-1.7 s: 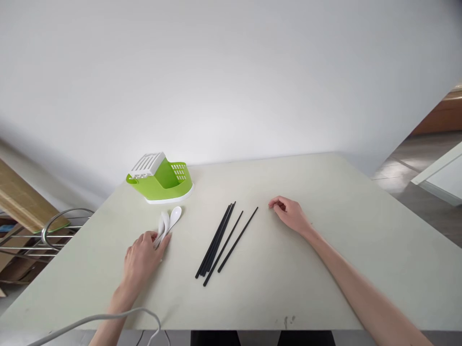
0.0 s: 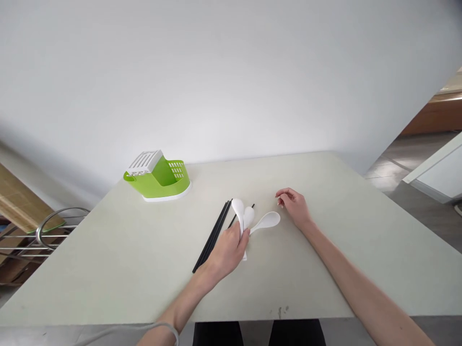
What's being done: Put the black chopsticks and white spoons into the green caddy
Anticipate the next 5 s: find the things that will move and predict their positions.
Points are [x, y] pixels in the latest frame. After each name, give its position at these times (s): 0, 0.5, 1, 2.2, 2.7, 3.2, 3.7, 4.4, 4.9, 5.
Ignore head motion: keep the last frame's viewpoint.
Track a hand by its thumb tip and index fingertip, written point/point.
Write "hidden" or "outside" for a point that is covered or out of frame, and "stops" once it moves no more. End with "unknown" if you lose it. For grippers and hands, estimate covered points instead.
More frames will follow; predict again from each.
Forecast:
bunch of white spoons: [248, 226] [254, 226] [260, 226] [259, 234] stops
green caddy: [158, 178] [158, 178] [158, 178] [158, 178] [178, 173] [231, 174] [249, 177] stops
left hand: [249, 228]/[245, 239] [255, 229]/[254, 235] [260, 236]/[253, 233] [161, 168]/[156, 157] [179, 158]/[179, 150] [240, 154]/[235, 147] [263, 154]/[262, 152] [198, 196]/[199, 197] [202, 199]/[204, 200] [202, 200]/[205, 201]
right hand: [281, 196]/[277, 197] [285, 193]/[282, 195] [283, 196]/[280, 196] [282, 197]/[278, 197] [281, 197]/[277, 198] [280, 198]/[275, 199] [276, 200]/[270, 200] stops

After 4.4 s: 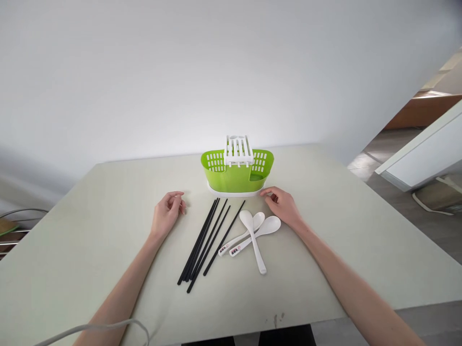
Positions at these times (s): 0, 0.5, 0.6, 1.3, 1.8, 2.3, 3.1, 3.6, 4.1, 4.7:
pair of black chopsticks: [198, 241] [198, 241] [198, 241] [198, 241] [198, 241] [195, 242] [192, 241] [187, 236] [188, 228] [189, 217]
left hand: [182, 196]/[184, 197] [187, 200]/[190, 200] [187, 201]/[190, 201] [202, 213]/[201, 208] [205, 217]/[201, 208] [205, 216]/[199, 216] [203, 215]/[199, 218] [199, 218]/[198, 217] [196, 220]/[196, 218] [200, 211]/[197, 216]

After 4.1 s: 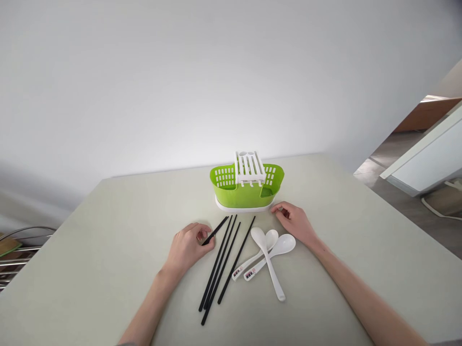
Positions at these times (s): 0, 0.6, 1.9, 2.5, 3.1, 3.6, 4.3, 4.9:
pair of black chopsticks: [200, 246] [201, 235] [187, 240] [214, 264] [233, 265] [238, 261] [179, 191] [192, 163]
left hand: [209, 238]/[209, 236] [213, 230]/[210, 234] [181, 216]/[189, 223] [212, 232]/[216, 245] [226, 246]/[236, 260] [215, 235]/[222, 245] [167, 198]/[169, 200] [176, 149]/[188, 162]
right hand: [278, 213]/[272, 214] [278, 213]/[272, 214] [289, 212]/[284, 211] [217, 292]/[208, 284] [252, 307]/[246, 322] [294, 315]/[289, 338] [329, 284]/[322, 294] [327, 284]/[319, 295]

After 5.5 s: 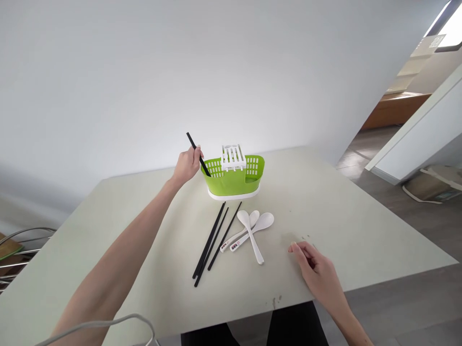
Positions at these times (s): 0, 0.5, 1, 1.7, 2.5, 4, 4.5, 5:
pair of black chopsticks: [209, 240] [209, 240] [209, 240] [209, 240] [206, 241] [191, 233] [187, 220] [186, 210]
left hand: [200, 146]/[202, 158] [205, 147]/[205, 158] [197, 158]/[197, 164] [216, 225]/[210, 221] [211, 229]/[210, 225] [197, 224]/[200, 219] [191, 217]/[195, 214] [190, 209]/[196, 208]
right hand: [293, 246]/[291, 259] [292, 244]/[290, 258] [291, 244]/[290, 258] [291, 243]/[290, 255] [278, 236]/[279, 247] stops

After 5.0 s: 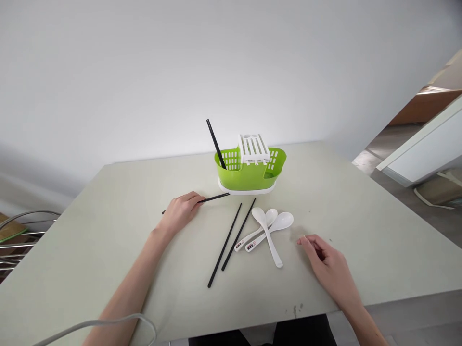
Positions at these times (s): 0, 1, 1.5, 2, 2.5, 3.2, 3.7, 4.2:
pair of black chopsticks: [196, 203] [271, 215] [285, 221] [278, 221] [276, 223] [275, 223] [209, 174] [187, 144]
left hand: [201, 202]/[207, 201] [270, 203]/[263, 204] [290, 212]/[278, 214] [273, 208]/[275, 215] [266, 208]/[265, 225] [266, 209]/[267, 224] [192, 164]/[198, 171] [178, 132]/[182, 142]

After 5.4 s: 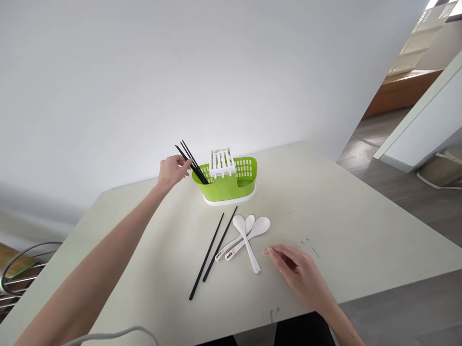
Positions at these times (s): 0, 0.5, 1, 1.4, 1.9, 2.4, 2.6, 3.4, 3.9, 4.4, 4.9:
pair of black chopsticks: [214, 250] [214, 250] [211, 251] [190, 246] [183, 240] [178, 214] [175, 214] [178, 219] [183, 219] [211, 231] [242, 230]
left hand: [193, 161]/[188, 168] [199, 193]/[195, 197] [213, 243]/[210, 234] [186, 248]/[190, 249] [179, 243]/[183, 245] [180, 223]/[177, 219] [179, 224]/[177, 220] [182, 231]/[181, 228] [185, 233]/[184, 230] [213, 237]/[213, 235] [248, 239]/[244, 239]

